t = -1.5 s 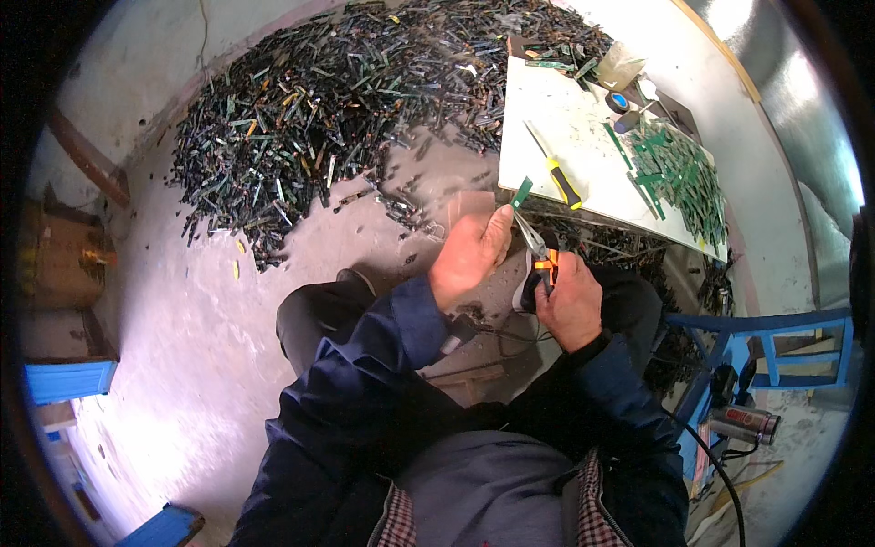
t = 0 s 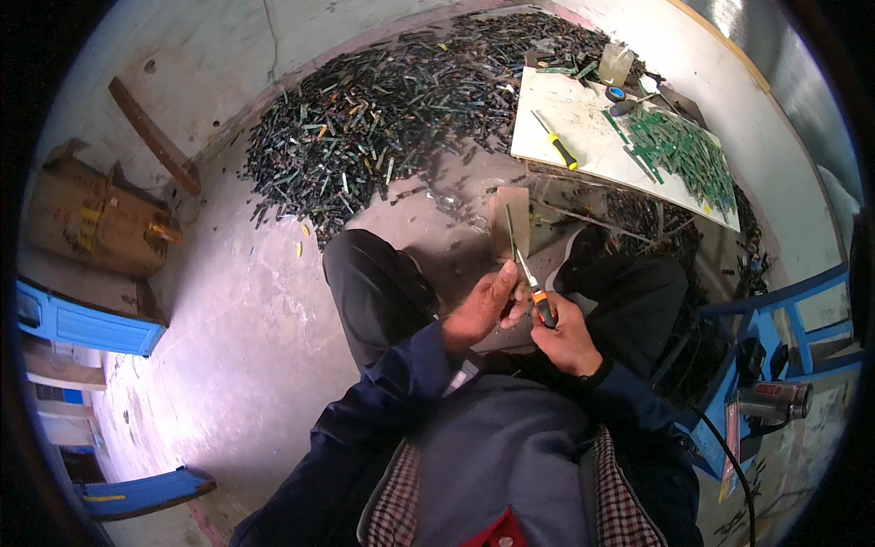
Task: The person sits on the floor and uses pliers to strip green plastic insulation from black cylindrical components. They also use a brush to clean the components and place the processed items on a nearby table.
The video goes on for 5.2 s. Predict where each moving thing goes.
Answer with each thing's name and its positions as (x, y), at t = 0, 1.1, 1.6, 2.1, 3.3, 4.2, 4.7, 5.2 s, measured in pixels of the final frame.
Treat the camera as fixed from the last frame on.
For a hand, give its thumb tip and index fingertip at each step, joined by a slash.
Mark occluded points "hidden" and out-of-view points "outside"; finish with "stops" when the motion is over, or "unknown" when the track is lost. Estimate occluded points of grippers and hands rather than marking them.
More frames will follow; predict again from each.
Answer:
orange and black needle-nose pliers: (537, 293) (545, 325) (553, 315) (557, 286) (572, 225) (580, 197) (565, 140) (577, 124)
green circuit board strip: (511, 235) (505, 304) (511, 292) (521, 262) (523, 275) (530, 237) (529, 159) (523, 139)
left hand: (509, 262)/(523, 299) (493, 256)/(503, 284) (483, 252)/(488, 281) (502, 278)/(502, 307) (507, 285)/(510, 312) (509, 244)/(504, 274) (509, 160)/(505, 184) (501, 141)/(498, 164)
right hand: (533, 326)/(535, 313) (555, 353)/(558, 329) (560, 340)/(566, 313) (552, 320)/(552, 310) (549, 239)/(554, 235) (558, 213)/(558, 210) (558, 163)/(576, 156) (579, 145)/(594, 135)

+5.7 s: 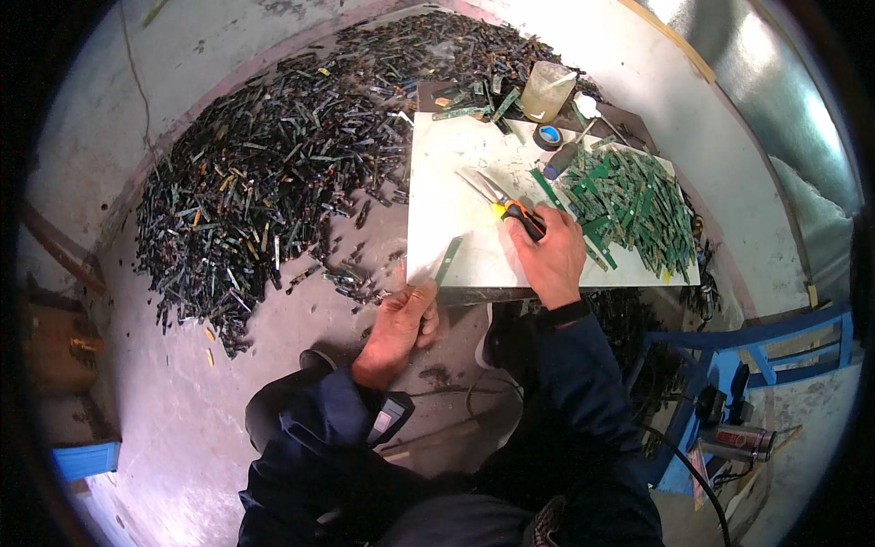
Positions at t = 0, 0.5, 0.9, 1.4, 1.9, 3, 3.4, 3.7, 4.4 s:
pale green toothbrush: (567, 77) (567, 77) (583, 91) (577, 104) (577, 89) (486, 286) (483, 284) (488, 278) (480, 279)
right hand: (515, 226)/(540, 212) (576, 74)/(597, 73) (604, 88)/(609, 90) (580, 131)/(578, 142) (572, 119)/(567, 131) (526, 319)/(513, 317) (516, 317)/(504, 315) (521, 306)/(515, 309) (514, 307)/(510, 310)

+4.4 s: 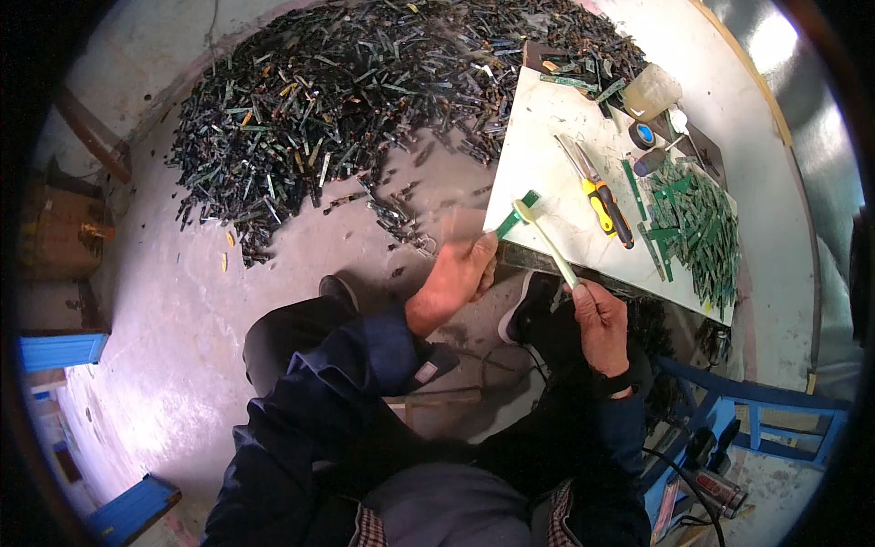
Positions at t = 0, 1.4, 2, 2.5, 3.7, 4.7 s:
pale green toothbrush: (552, 250) (541, 258) (534, 260) (530, 263) (573, 245) (558, 261)
left hand: (494, 235)/(488, 273) (490, 235)/(484, 270) (481, 231)/(482, 249) (480, 232)/(481, 251) (482, 224)/(475, 247) (494, 236)/(493, 257)
right hand: (578, 288)/(569, 291) (568, 296)/(557, 299) (564, 296)/(552, 300) (566, 300)/(560, 300) (590, 287)/(575, 290) (584, 300)/(571, 304)

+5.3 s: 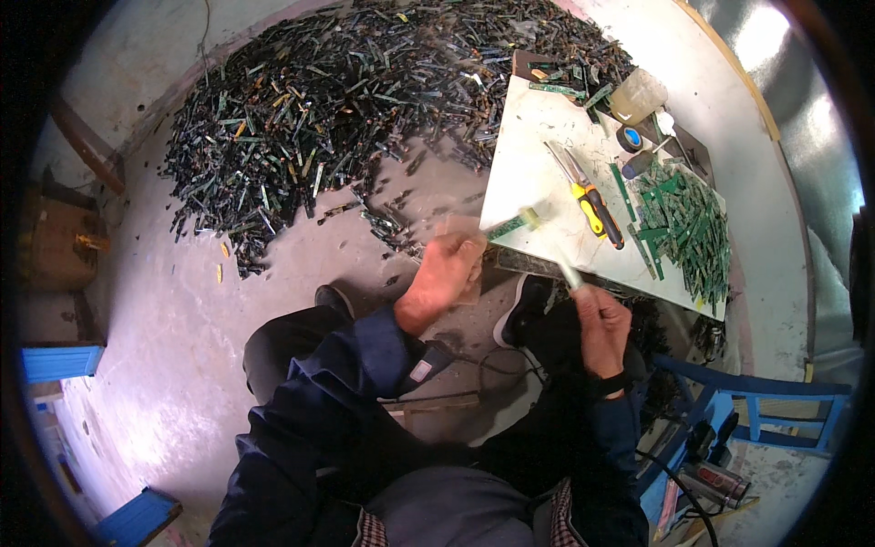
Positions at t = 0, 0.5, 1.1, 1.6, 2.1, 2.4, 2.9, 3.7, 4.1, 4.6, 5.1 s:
green circuit board strip: (510, 226) (503, 227) (510, 256) (534, 237) (510, 228) (486, 221) (487, 222) (487, 221) (482, 222) (489, 224) (499, 227)
pale green toothbrush: (558, 256) (549, 257) (516, 221) (549, 173) (525, 183) (551, 208) (530, 245) (540, 236) (542, 237) (558, 238) (532, 262)
left hand: (482, 239)/(478, 261) (477, 240)/(473, 262) (488, 256)/(481, 282) (467, 232)/(469, 286) (481, 246)/(477, 287) (470, 239)/(466, 278) (472, 239)/(465, 276) (466, 242)/(460, 272) (452, 227)/(455, 252) (459, 228)/(465, 242) (468, 237)/(471, 253)
right hand: (580, 291)/(572, 296) (580, 289)/(573, 291) (513, 269)/(525, 246) (548, 218)/(529, 233) (538, 220)/(522, 233) (570, 247)/(559, 255) (559, 273)/(557, 270) (563, 263)/(557, 277) (561, 270)/(555, 278) (575, 274)/(567, 275) (567, 291)/(560, 293)

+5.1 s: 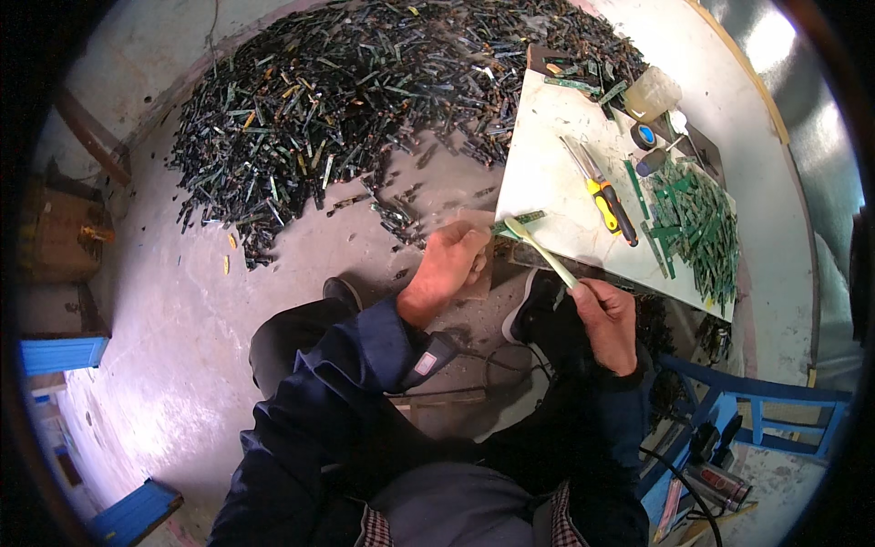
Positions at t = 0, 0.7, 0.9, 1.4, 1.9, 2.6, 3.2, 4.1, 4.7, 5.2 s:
pale green toothbrush: (548, 257) (556, 243) (545, 250) (562, 242) (567, 240) (563, 244) (564, 243) (557, 239) (560, 240) (577, 238)
left hand: (486, 230)/(488, 246) (486, 229)/(485, 245) (486, 232)/(486, 246) (486, 230)/(484, 249) (487, 229)/(485, 252) (494, 230)/(486, 258) (493, 244)/(477, 238) (495, 240)/(481, 260) (494, 214)/(494, 251) (495, 219)/(493, 260)

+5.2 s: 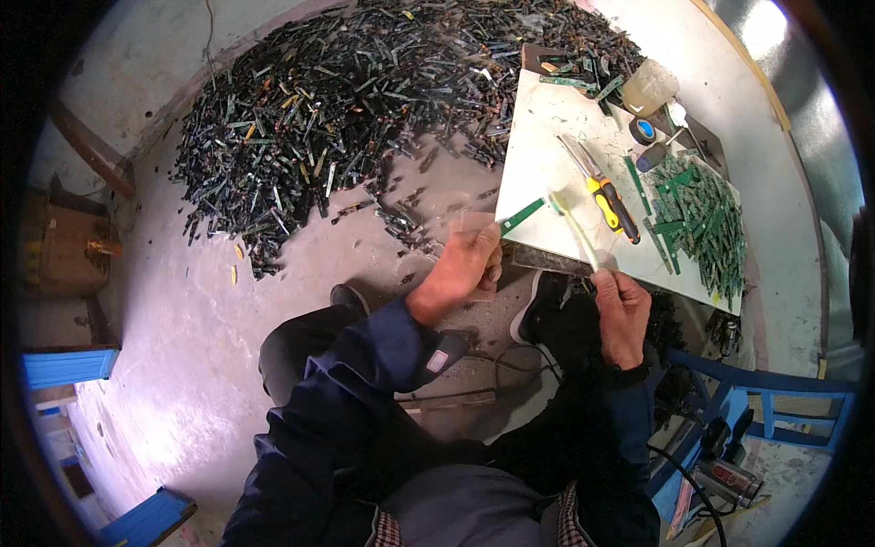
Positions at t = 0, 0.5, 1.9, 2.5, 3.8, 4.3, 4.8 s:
pale green toothbrush: (581, 238) (561, 246) (739, 189) (701, 96) hidden hidden hidden
left hand: (498, 222)/(497, 263) (497, 221)/(495, 259) (522, 315)/(496, 327) (502, 316)/(481, 317) (415, 271)/(426, 282) (419, 259)/(421, 276) (423, 264)/(432, 281)
right hand: (596, 277)/(586, 283) (588, 277)/(582, 280) (732, 206)/(732, 216) (718, 109)/(715, 113) (517, 379)/(519, 369) (510, 366)/(511, 357) (498, 368)/(498, 354)

